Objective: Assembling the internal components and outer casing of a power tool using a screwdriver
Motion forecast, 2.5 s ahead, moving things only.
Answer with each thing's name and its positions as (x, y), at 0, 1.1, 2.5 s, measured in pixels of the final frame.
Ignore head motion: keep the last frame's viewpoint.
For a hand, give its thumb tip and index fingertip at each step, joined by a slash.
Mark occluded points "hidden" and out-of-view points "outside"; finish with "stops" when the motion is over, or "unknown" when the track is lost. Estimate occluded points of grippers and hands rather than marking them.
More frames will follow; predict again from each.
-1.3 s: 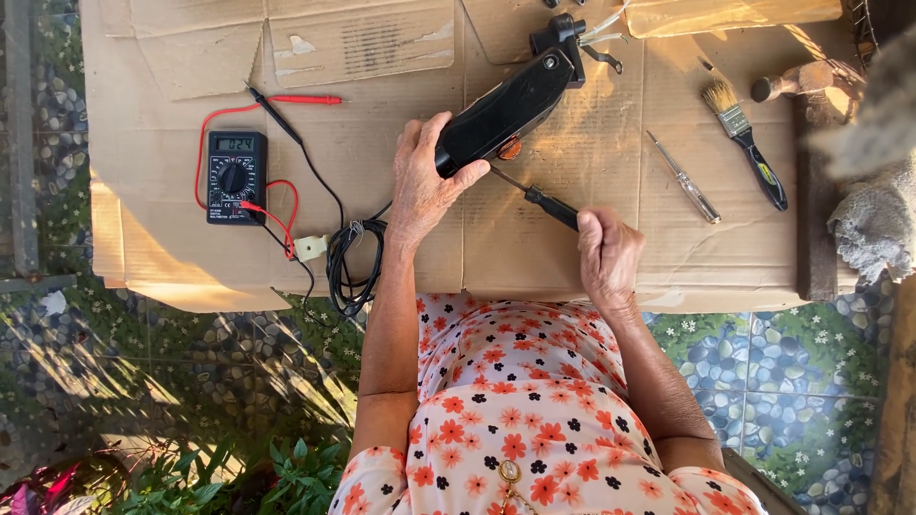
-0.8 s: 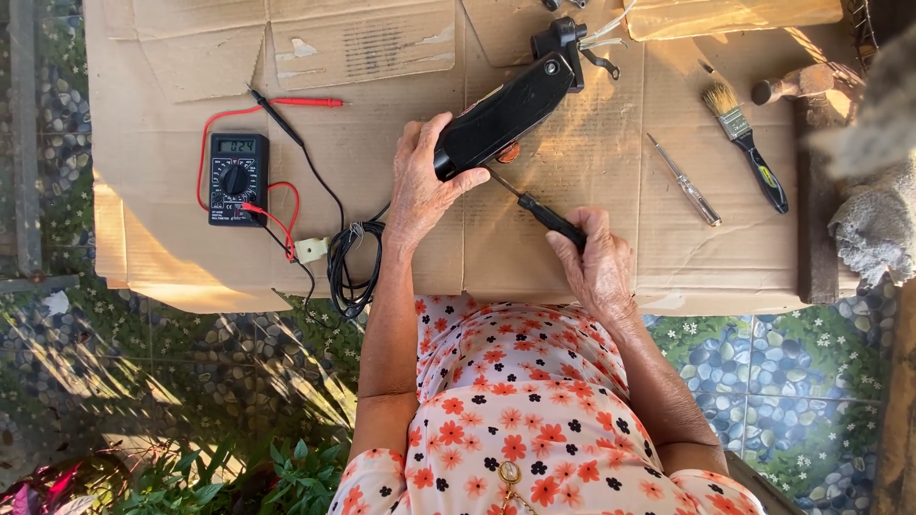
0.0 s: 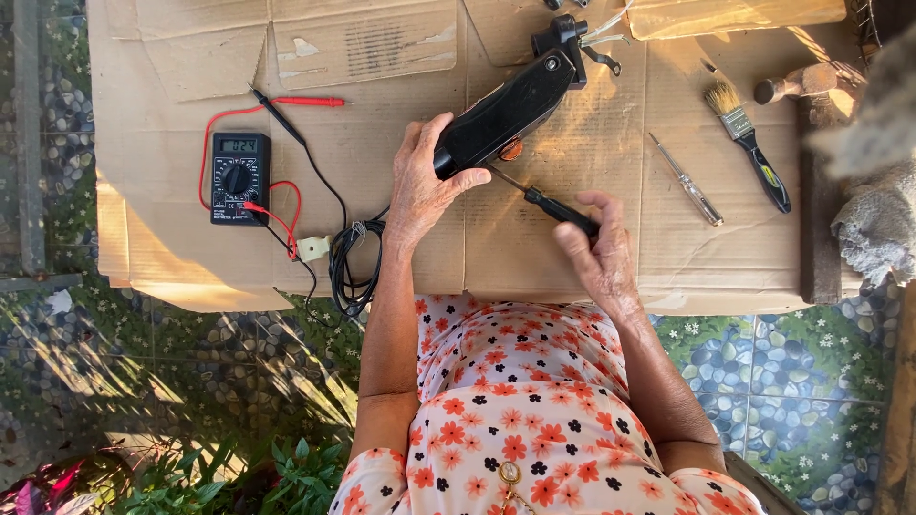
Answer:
black-handled screwdriver: (544, 202) (538, 207) (594, 211)
right hand: (567, 226)/(572, 207) (574, 215)/(567, 227) (633, 213)/(618, 215)

